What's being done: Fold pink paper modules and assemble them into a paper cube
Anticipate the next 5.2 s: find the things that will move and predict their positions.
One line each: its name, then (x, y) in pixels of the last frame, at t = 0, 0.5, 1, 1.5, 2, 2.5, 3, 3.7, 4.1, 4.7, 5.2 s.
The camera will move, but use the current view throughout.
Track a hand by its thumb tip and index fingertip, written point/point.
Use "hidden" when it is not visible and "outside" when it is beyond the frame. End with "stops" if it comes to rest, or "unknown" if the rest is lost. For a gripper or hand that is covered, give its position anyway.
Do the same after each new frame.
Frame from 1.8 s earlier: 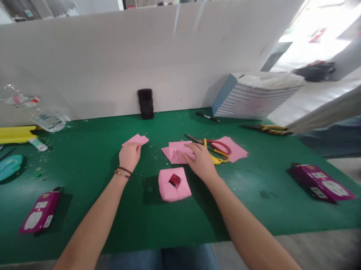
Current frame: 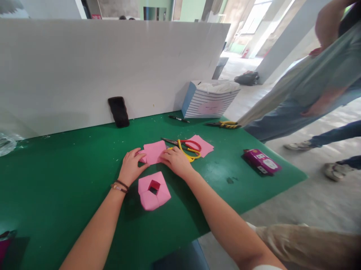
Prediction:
pink paper cube: (154, 191) (154, 191) (154, 191) (154, 191) (154, 191) (153, 191) (143, 189) stops
yellow utility knife: (171, 149) (175, 151) (164, 154) (168, 156) stops
small folded pink paper module: (143, 157) (141, 157) (139, 156) (138, 156) stops
left hand: (147, 163)/(147, 155) (148, 159)/(148, 155) (149, 160)/(151, 158) (136, 153)/(136, 147) (137, 151)/(136, 147) (131, 194)/(131, 178) (126, 186)/(129, 174) (120, 210)/(118, 199) (128, 207)/(119, 192) (143, 212)/(124, 169) (144, 206)/(130, 175)
right hand: (160, 159)/(159, 159) (178, 155)/(178, 150) (168, 158)/(167, 153) (181, 175)/(176, 173) (179, 172)/(174, 171) (169, 189)/(165, 175) (159, 187)/(155, 175) (176, 179)/(168, 186) (177, 178)/(169, 186) (171, 182)/(163, 178) (165, 184)/(157, 175)

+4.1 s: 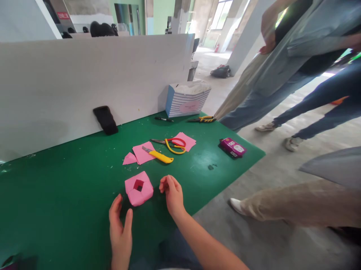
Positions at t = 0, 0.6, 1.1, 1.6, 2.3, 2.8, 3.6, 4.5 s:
left hand: (129, 207)/(119, 196) (142, 208)/(120, 175) (143, 203)/(126, 179) (143, 200)/(127, 179) (144, 200)/(126, 179) (142, 199)/(138, 189) (138, 204)/(123, 179) (142, 202)/(127, 181)
right hand: (167, 174)/(161, 182) (163, 178)/(156, 176) (158, 181)/(150, 175) (154, 185)/(149, 176) (145, 188)/(144, 171) (147, 189)/(144, 171) (158, 181)/(155, 176) (155, 183)/(152, 178)

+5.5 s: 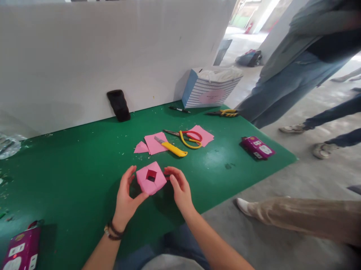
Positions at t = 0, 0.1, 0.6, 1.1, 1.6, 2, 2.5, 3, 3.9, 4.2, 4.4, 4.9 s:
left hand: (146, 188)/(133, 167) (135, 181)/(130, 168) (133, 171)/(133, 168) (130, 170)/(131, 169) (130, 171)/(131, 169) (130, 170)/(131, 169) (136, 175)/(135, 170) (154, 201)/(135, 165) (141, 173)/(143, 164) (147, 165)/(153, 168) (145, 164)/(151, 167) (150, 162)/(152, 167)
right hand: (171, 174)/(167, 169) (172, 173)/(168, 170) (152, 141)/(149, 152) (153, 152)/(151, 154) (149, 157)/(149, 158) (153, 150)/(152, 153) (154, 157)/(150, 158) (155, 153)/(153, 155) (152, 160)/(151, 158) (152, 156)/(153, 160) (154, 158)/(153, 160) (156, 164)/(153, 160)

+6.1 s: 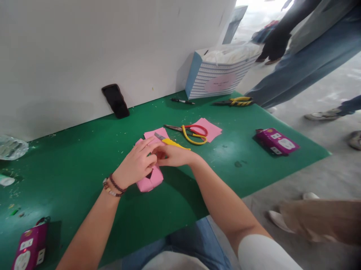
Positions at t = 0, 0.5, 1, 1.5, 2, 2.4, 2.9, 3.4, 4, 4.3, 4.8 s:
left hand: (150, 161)/(151, 167) (142, 174)/(147, 177) (148, 168)/(151, 175) (133, 172)/(138, 172) (130, 175)/(130, 161) (122, 179)/(124, 165) (131, 188)/(128, 168) (91, 189)/(111, 170) (109, 175)/(120, 171) stops
right hand: (156, 164)/(153, 160) (154, 167)/(147, 160) (153, 169)/(149, 163) (151, 167)/(147, 161) (146, 166)/(143, 163) (165, 159)/(158, 155) (159, 184)/(156, 161) (187, 154)/(179, 154) (182, 156)/(175, 152) (181, 157)/(177, 155) (181, 158)/(179, 159)

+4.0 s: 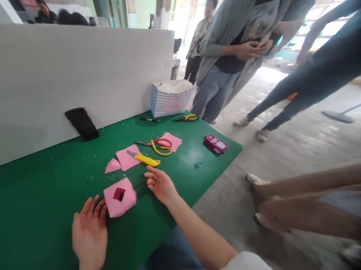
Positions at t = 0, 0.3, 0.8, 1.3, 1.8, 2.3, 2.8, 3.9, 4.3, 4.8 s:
pink paper cube: (120, 197) (120, 197) (120, 197) (120, 197) (120, 197) (120, 197) (117, 200) (104, 196) (101, 190) (100, 190)
stack of pink paper squares: (170, 142) (170, 142) (170, 142) (170, 142) (170, 142) (170, 142) (170, 142) (170, 142) (170, 142) (173, 131)
left hand: (78, 208)/(91, 199) (79, 208)/(93, 199) (80, 209)/(93, 199) (82, 207)/(92, 198) (114, 227)/(105, 210) (121, 218)/(101, 203) (105, 220)/(101, 199) (97, 203)/(88, 192) (107, 199)/(83, 191) (105, 199)/(81, 193)
right hand: (154, 169)/(148, 167) (154, 171)/(150, 169) (153, 171)/(152, 172) (151, 172)/(149, 174) (144, 201)/(140, 188) (142, 195)/(138, 183) (135, 202)/(131, 189) (148, 169)/(143, 165) (176, 139)/(179, 136) (178, 135)/(180, 134)

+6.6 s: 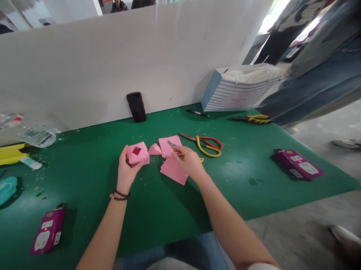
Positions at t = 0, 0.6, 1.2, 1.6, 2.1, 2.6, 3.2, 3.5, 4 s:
yellow utility knife: (180, 151) (180, 150) (195, 147) (203, 154) stops
pink paper sheet: (169, 146) (169, 146) (169, 146) (169, 146) (166, 147) (163, 166) (163, 165) (164, 170) (159, 173)
left hand: (143, 161)/(127, 145) (147, 169)/(144, 162) (139, 157)/(122, 146) (146, 171)/(134, 161) (158, 165)/(157, 158) (163, 170)/(159, 164) (151, 163)/(155, 164) (163, 173)/(152, 158) (157, 175)/(152, 166)
right hand: (173, 153)/(170, 148) (181, 152)/(181, 147) (193, 151)/(194, 144) (180, 150)/(181, 150) (181, 148)/(178, 141) (171, 160)/(177, 162) (176, 169)/(179, 168) (177, 170)/(175, 165) (202, 161)/(202, 154)

